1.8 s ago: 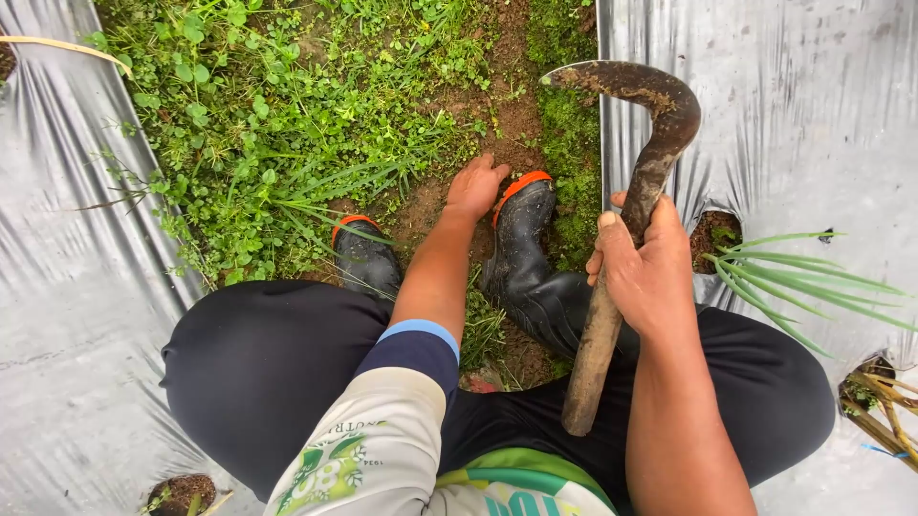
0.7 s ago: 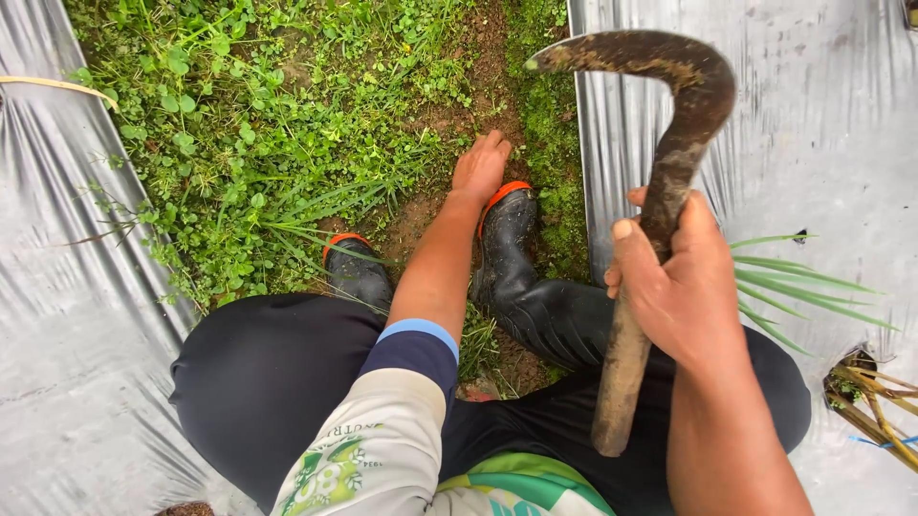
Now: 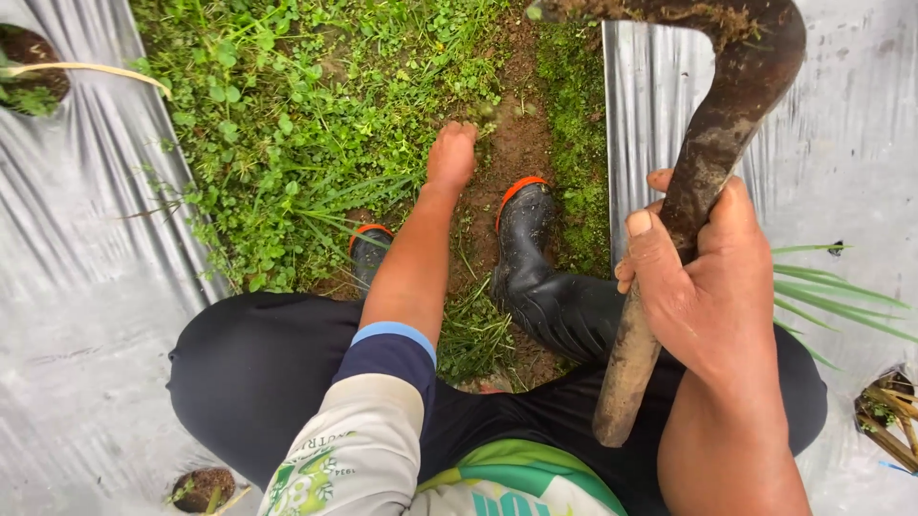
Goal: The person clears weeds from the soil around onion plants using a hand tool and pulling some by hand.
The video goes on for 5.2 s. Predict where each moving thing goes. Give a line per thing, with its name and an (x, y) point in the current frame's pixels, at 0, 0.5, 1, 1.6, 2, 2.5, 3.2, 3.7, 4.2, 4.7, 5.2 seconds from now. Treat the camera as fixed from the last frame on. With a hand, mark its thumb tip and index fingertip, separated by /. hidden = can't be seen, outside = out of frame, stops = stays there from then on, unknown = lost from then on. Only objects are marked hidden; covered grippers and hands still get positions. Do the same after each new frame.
curved sickle with wooden handle: (690, 193) (713, 290) (700, 336) (738, 270) (619, 197) (516, 185) (503, 97) (494, 79) (500, 78) (493, 69) (502, 53)
left hand: (454, 156)/(471, 147) (435, 250)/(452, 242) (507, 336)/(475, 339) (473, 277)/(482, 257) (488, 324)/(479, 311) (452, 231)/(453, 181) (436, 119)/(427, 92) (429, 87)/(423, 52) (434, 102)/(434, 63) (440, 110)/(439, 75) (445, 97)/(447, 71)
right hand: (642, 213)/(661, 189) (659, 304)/(675, 270) (646, 347)/(664, 314) (688, 281)/(702, 245) (603, 198)/(591, 182) (513, 173)/(512, 171) (502, 85)/(501, 85) (495, 65)/(495, 69) (496, 67)/(494, 66) (503, 48)/(511, 58) (497, 39)/(496, 42)

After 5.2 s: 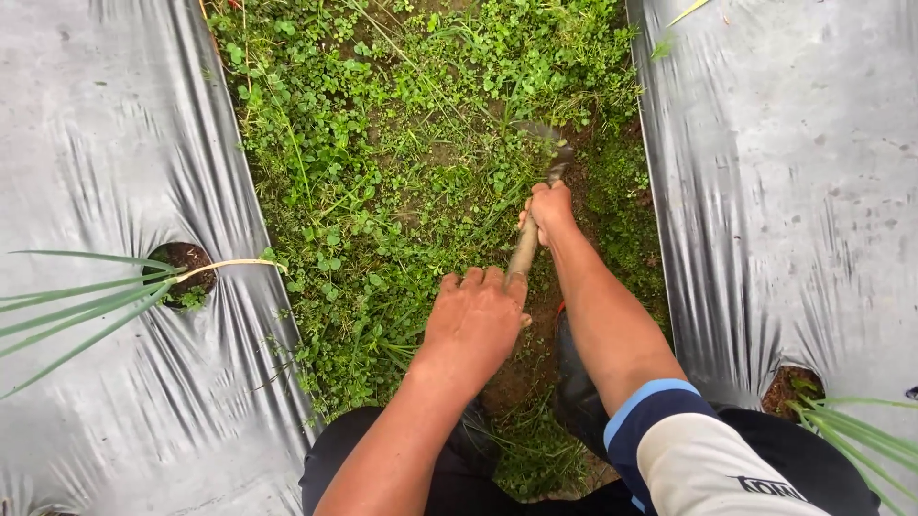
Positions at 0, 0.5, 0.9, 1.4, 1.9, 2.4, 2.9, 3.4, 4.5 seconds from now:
curved sickle with wooden handle: (545, 198) (552, 199) (546, 209) (556, 223) (566, 218) (573, 231) (574, 236) (580, 242) (574, 272)
left hand: (517, 311)/(515, 280) (517, 309)/(521, 287) (512, 311)/(520, 288) (492, 309)/(497, 286) (464, 303)/(455, 266) (469, 305)/(461, 270) (468, 314)/(462, 276) (471, 321)/(465, 285) (480, 369)/(471, 326)
right hand: (540, 188)/(539, 188) (549, 183)/(545, 187) (536, 201)/(542, 198) (546, 207)/(556, 203) (550, 208)/(564, 200) (560, 213)/(575, 207) (565, 221)/(579, 215) (571, 228)/(586, 223) (564, 257)/(569, 252)

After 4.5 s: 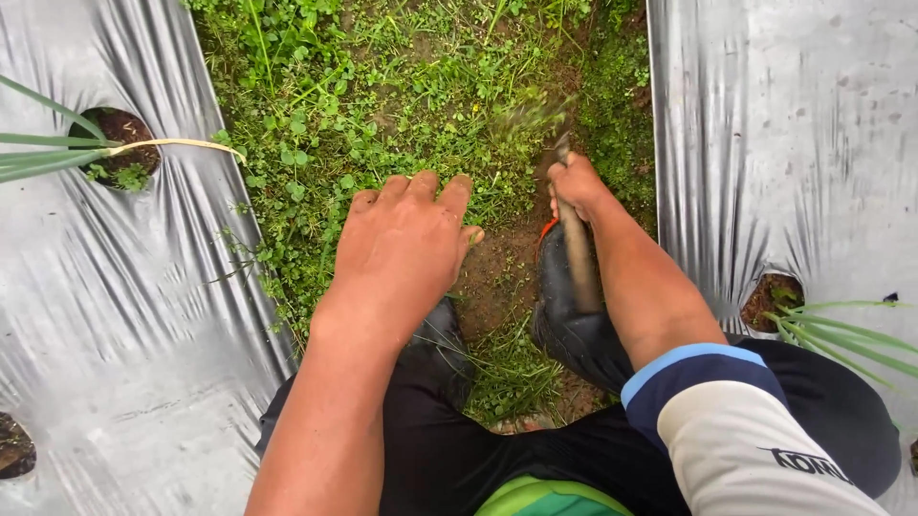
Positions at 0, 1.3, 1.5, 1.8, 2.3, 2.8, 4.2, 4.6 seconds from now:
curved sickle with wooden handle: (564, 186) (556, 232) (560, 218) (550, 229) (550, 234) (548, 237) (542, 250) (545, 250)
left hand: (467, 231)/(459, 188) (480, 273)/(469, 214) (476, 280)/(464, 220) (470, 290)/(461, 226) (471, 300)/(459, 242) (466, 305)/(455, 241) (469, 311)/(457, 248) (470, 313)/(461, 250)
right hand: (554, 168)/(559, 167) (545, 216)/(544, 213) (555, 199)/(555, 199) (541, 209)/(545, 214) (541, 220)/(543, 222) (533, 228)/(544, 215) (538, 240)/(542, 238) (535, 241)/(539, 243)

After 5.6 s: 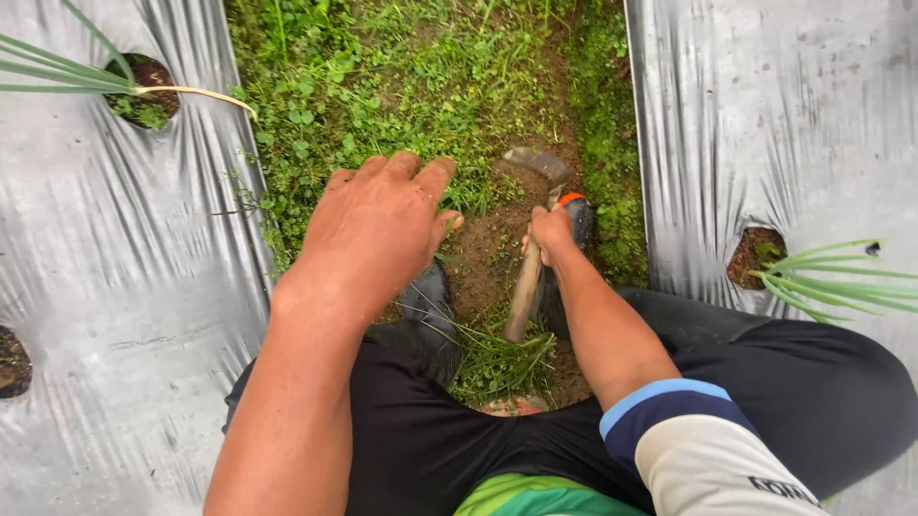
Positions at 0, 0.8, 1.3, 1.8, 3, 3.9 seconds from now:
curved sickle with wooden handle: (544, 226) (527, 259) (527, 266) (543, 283) (555, 353) (737, 231)
left hand: (452, 217)/(445, 159) (452, 223)/(445, 164) (453, 229)/(451, 194) (489, 291)/(482, 259) (510, 317)/(520, 255) (500, 226)/(497, 216)
right hand: (538, 209)/(545, 208) (514, 246)/(511, 241) (519, 237)/(531, 238) (523, 281)/(536, 271) (537, 353)/(551, 318) (705, 219)/(740, 145)

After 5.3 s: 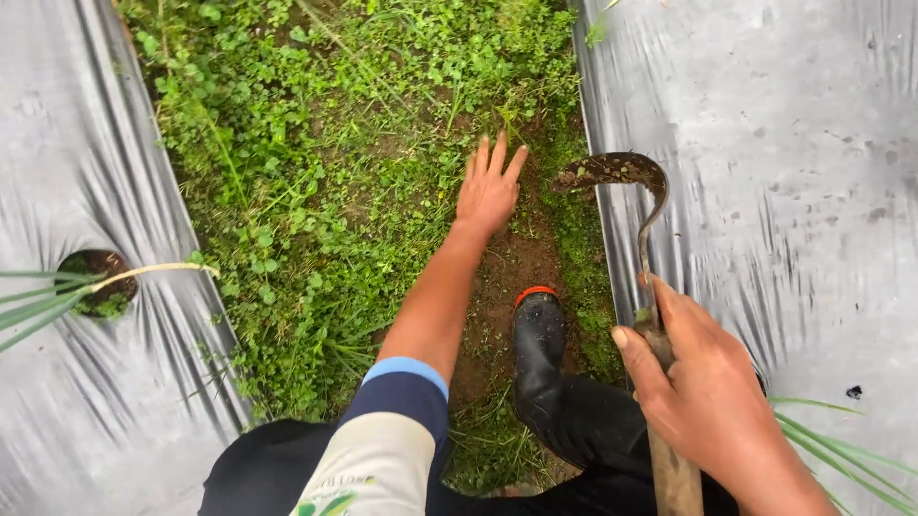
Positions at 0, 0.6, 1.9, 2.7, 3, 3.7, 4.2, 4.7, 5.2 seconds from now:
curved sickle with wooden handle: (653, 327) (671, 326) (680, 381) (672, 444) (650, 456) (642, 448) (645, 459) (681, 449) (683, 409)
left hand: (509, 184)/(523, 145) (489, 262)/(471, 267) (510, 242)/(509, 207) (458, 371)/(484, 339) (523, 448)/(512, 419) (480, 405)/(481, 378) (478, 420)/(485, 395) (488, 263)/(502, 239) (486, 219)/(500, 196)
right hand: (621, 338)/(651, 276) (638, 335)/(667, 270) (646, 393)/(673, 326) (638, 452)/(663, 380) (619, 464)/(636, 391) (607, 459)/(630, 382) (609, 468)/(632, 393) (647, 456)/(671, 383) (655, 423)/(679, 350)

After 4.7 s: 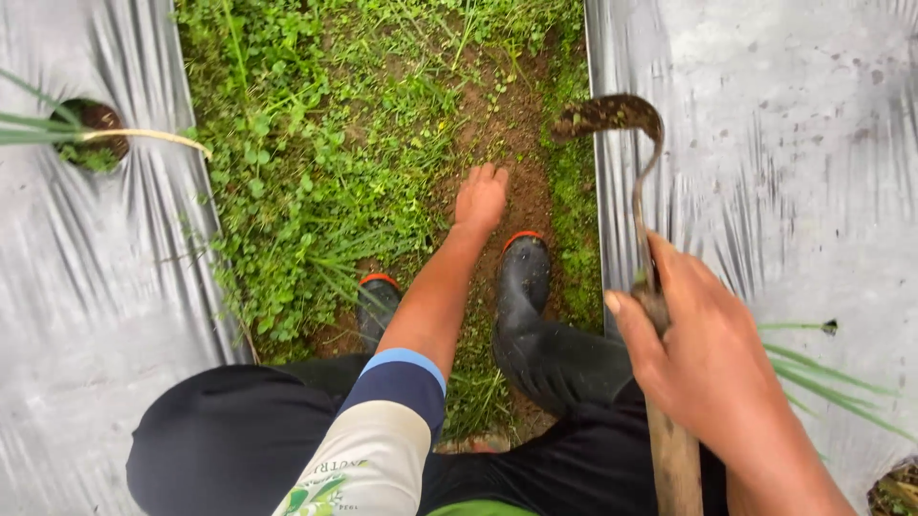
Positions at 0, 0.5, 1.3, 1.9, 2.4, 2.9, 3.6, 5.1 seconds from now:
curved sickle with wooden handle: (650, 294) (657, 267) (652, 291) (649, 283) (647, 280) (646, 274) (644, 272) (619, 289)
left hand: (483, 201)/(498, 178) (485, 158)/(501, 138) (476, 249)/(490, 231) (480, 237)/(493, 218) (457, 248)/(476, 243) (471, 240)/(491, 224) (483, 217)/(495, 204) (462, 256)/(461, 258)
right hand: (616, 302)/(646, 231) (628, 282)/(658, 214) (618, 293)/(651, 231) (614, 288)/(647, 227) (615, 287)/(643, 224) (613, 281)/(640, 218) (612, 276)/(639, 219) (588, 290)/(619, 231)

